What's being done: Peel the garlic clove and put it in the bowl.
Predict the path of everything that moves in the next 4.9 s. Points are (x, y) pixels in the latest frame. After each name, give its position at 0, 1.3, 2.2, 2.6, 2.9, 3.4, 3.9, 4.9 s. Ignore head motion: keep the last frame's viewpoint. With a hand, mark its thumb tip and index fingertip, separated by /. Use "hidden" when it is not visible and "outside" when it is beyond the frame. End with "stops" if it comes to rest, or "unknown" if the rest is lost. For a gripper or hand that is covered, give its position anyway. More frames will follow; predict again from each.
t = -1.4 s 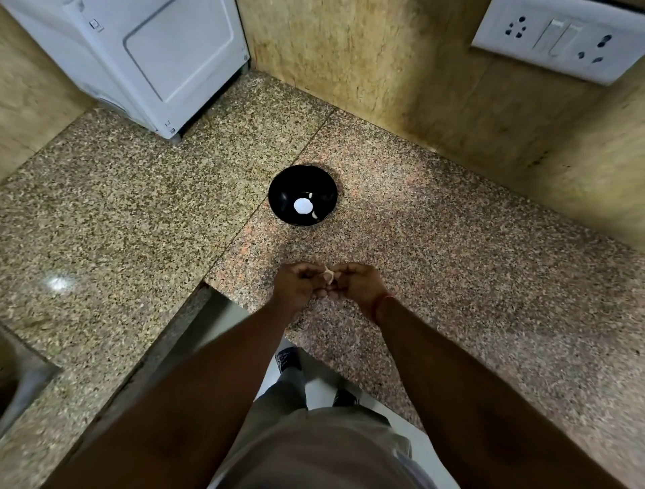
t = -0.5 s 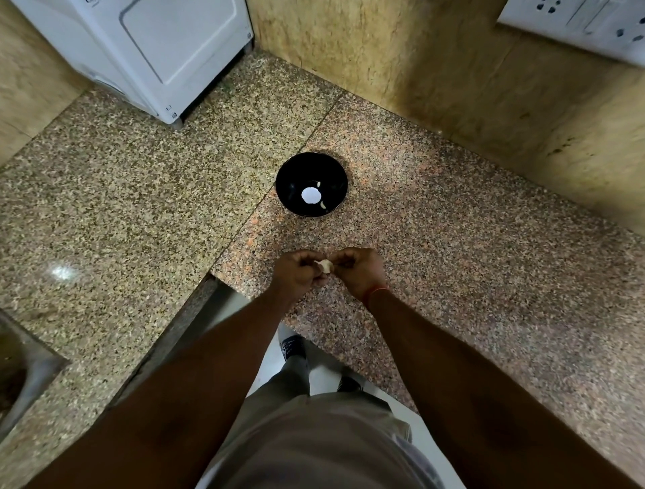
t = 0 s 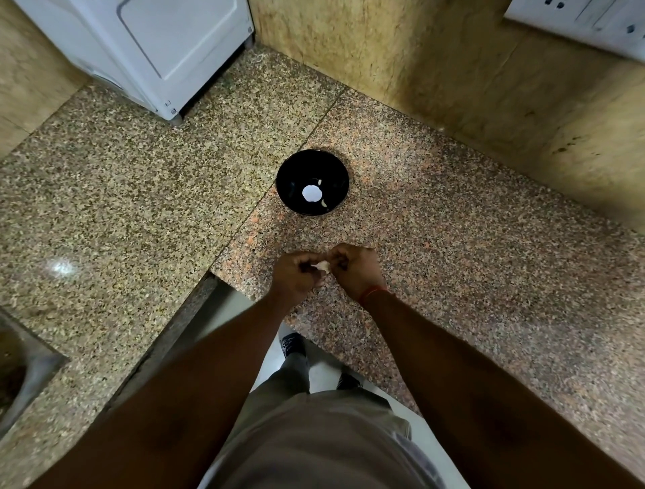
small white garlic bulb: (322, 266) (323, 264) (325, 260) (320, 258) (322, 256) (324, 256) (327, 254) (332, 254)
left hand: (327, 274)/(323, 262) (320, 270)/(319, 260) (324, 263)/(322, 262) (315, 262)/(319, 256) (317, 261)/(318, 257) (315, 257)/(321, 255) (325, 261)/(322, 261) (325, 259)/(327, 256)
right hand: (334, 267)/(329, 262) (329, 270)/(328, 260) (325, 271)/(327, 257) (327, 264)/(328, 254) (331, 263)/(328, 249) (332, 266)/(330, 254) stops

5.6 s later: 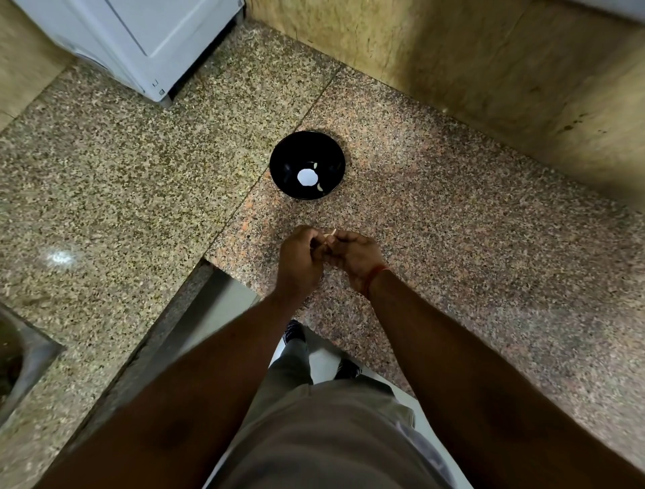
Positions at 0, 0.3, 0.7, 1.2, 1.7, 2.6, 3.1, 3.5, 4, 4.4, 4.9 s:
small white garlic bulb: (329, 238) (331, 240) (335, 242) (334, 242) (334, 243) (333, 242) (329, 246) (332, 245) (346, 245) (359, 249) (359, 249)
left hand: (321, 248)/(323, 246) (329, 244)/(323, 252) (332, 250)/(326, 254) (334, 249)/(328, 250) (328, 246)/(327, 248) (323, 246)/(324, 247) (318, 244)/(324, 243) (323, 240)/(325, 238) (321, 268)/(328, 272) (332, 284)/(339, 295) (350, 284)/(350, 287)
right hand: (328, 243)/(328, 242) (330, 245)/(329, 243) (334, 250)/(340, 244) (333, 249)/(336, 243) (335, 247)/(337, 242) (332, 246)/(336, 240) (330, 248)/(333, 244) (329, 248)/(332, 244) (346, 244)/(347, 246) (358, 273)/(358, 264) (357, 288)/(358, 283)

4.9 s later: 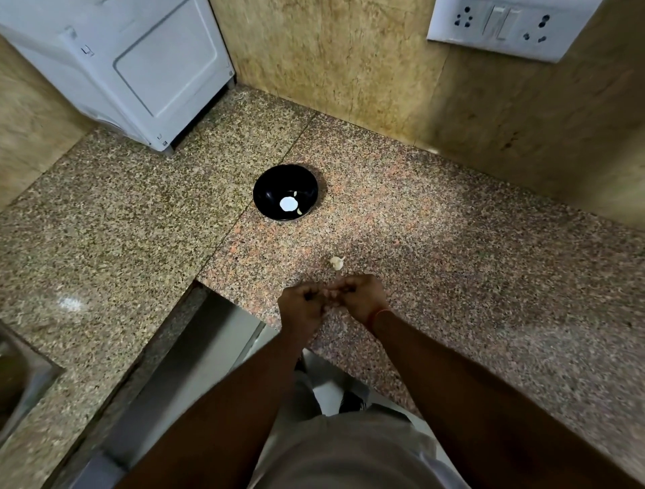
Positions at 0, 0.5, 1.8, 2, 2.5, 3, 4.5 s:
single garlic clove: (330, 292) (336, 306) (333, 306) (333, 306) (332, 306) (331, 304) (335, 295)
left hand: (327, 293)/(326, 295) (332, 309)/(331, 294) (329, 303)/(324, 316) (327, 304)/(317, 315) (331, 302)/(318, 318) (331, 301)/(319, 317) (332, 298)/(332, 297)
right hand: (333, 296)/(334, 292) (344, 306)/(342, 307) (344, 307)/(338, 308) (342, 307)/(336, 307) (338, 308)/(339, 309) (338, 306)/(338, 307) (333, 300)/(337, 295)

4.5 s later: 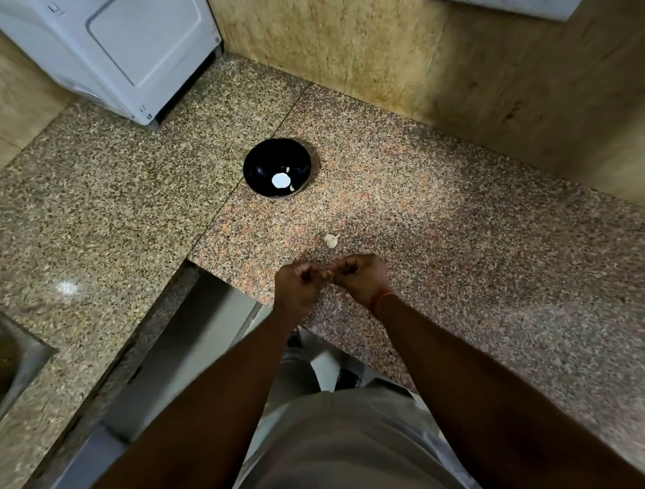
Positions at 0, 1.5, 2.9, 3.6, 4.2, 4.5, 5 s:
left hand: (326, 275)/(326, 274) (326, 280)/(325, 288) (326, 285)/(330, 287) (330, 287)/(328, 289) (329, 285)/(325, 291) (325, 283)/(324, 289) (318, 278)/(317, 294)
right hand: (327, 278)/(331, 272) (337, 283)/(337, 277) (340, 284)/(339, 276) (334, 287)/(336, 279) (334, 289)/(336, 281) (334, 287)/(335, 278) (337, 279)/(336, 271)

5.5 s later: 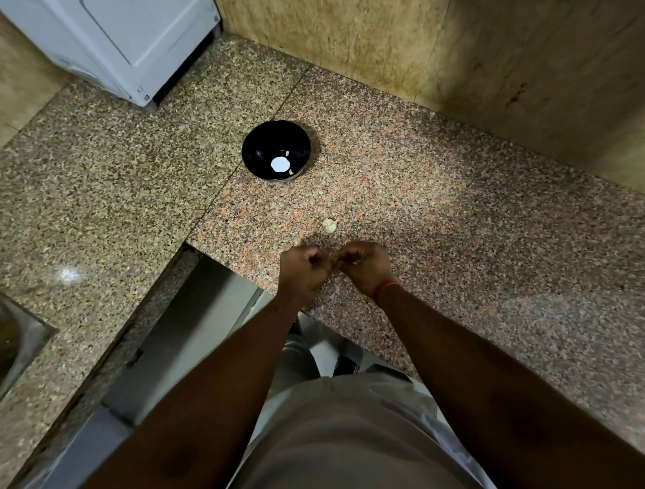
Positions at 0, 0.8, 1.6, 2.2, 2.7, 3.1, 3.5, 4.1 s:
left hand: (328, 262)/(329, 265) (323, 261)/(321, 275) (326, 262)/(325, 269) (321, 265)/(321, 276) (319, 263)/(323, 278) (324, 268)/(326, 276) (321, 266)/(327, 272) (315, 270)/(319, 275)

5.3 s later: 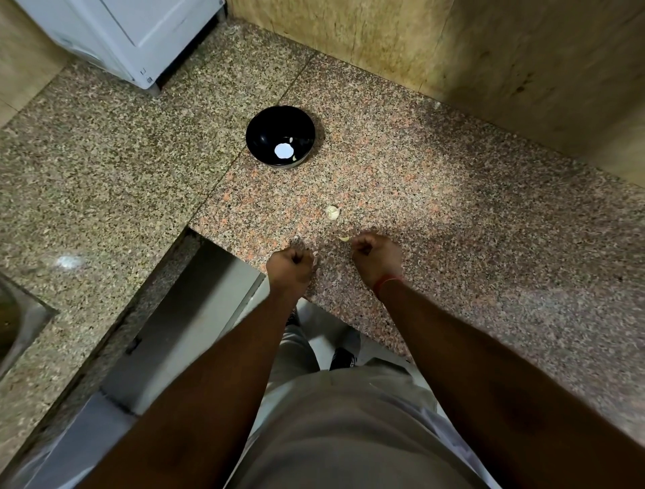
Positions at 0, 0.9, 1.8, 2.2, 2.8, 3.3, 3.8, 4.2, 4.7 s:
papery garlic skin: (314, 259) (296, 261) (296, 262) (295, 264) (296, 269) (297, 269) (296, 281) (241, 329) (106, 484)
papery garlic skin: hidden hidden hidden (333, 261) hidden hidden (340, 286) (261, 336) (111, 482)
left hand: (307, 258)/(304, 273) (288, 266)/(293, 272) (289, 266)/(293, 266) (287, 270)/(292, 270) (289, 273)/(293, 277) (290, 269)/(291, 275) (286, 283)/(292, 286) (233, 341)/(238, 345) outside
right hand: (357, 253)/(351, 247) (316, 274)/(311, 255) (330, 276)/(319, 277) (336, 266)/(333, 261) (332, 259)/(324, 258) (334, 264)/(325, 256) (340, 285)/(330, 285) (260, 340)/(255, 341) (118, 479)/(110, 484)

